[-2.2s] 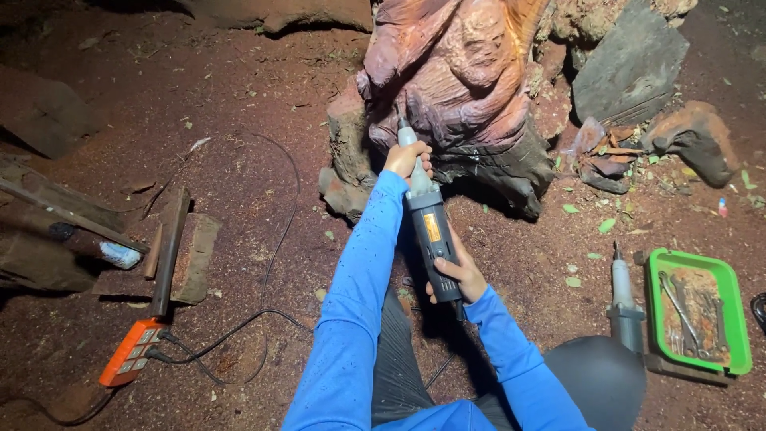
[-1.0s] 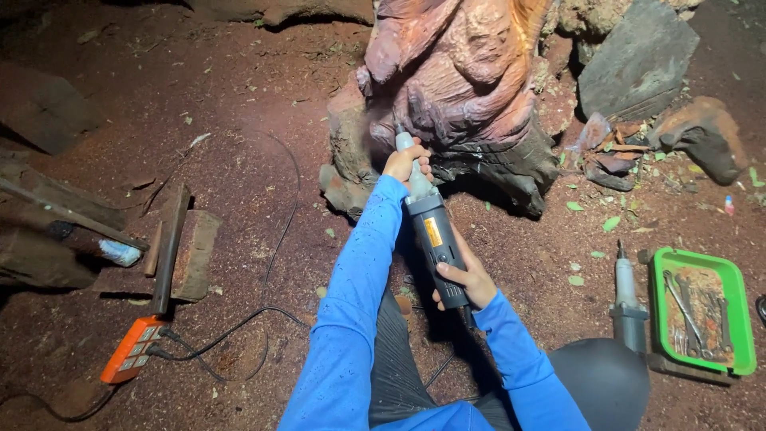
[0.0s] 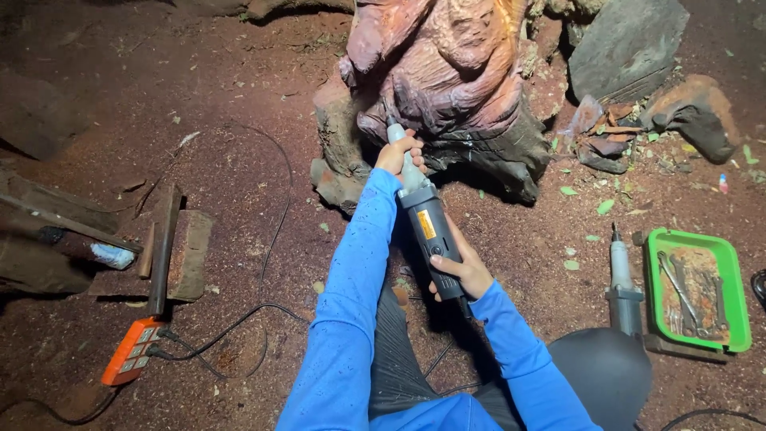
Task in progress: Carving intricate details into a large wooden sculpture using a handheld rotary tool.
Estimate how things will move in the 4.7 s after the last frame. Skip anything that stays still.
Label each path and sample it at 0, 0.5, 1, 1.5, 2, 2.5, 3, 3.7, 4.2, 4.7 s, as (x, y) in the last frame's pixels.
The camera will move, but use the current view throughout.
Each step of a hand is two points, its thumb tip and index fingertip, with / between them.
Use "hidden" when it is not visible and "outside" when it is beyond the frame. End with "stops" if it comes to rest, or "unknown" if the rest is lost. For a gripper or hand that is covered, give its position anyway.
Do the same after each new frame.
left hand: (422, 146)/(415, 132) (421, 143)/(415, 133) (421, 145)/(414, 132) (418, 147)/(413, 136) (419, 148)/(423, 145) (414, 147)/(409, 134) (419, 147)/(412, 136) (425, 148)/(413, 144) stops
right hand: (429, 260)/(440, 212) (436, 257)/(445, 206) (440, 260)/(452, 212) (435, 262)/(447, 214) (446, 261)/(451, 215) (453, 258)/(454, 212) (448, 259)/(450, 215) (440, 261)/(443, 216) (425, 260)/(433, 219) (415, 258)/(429, 218)

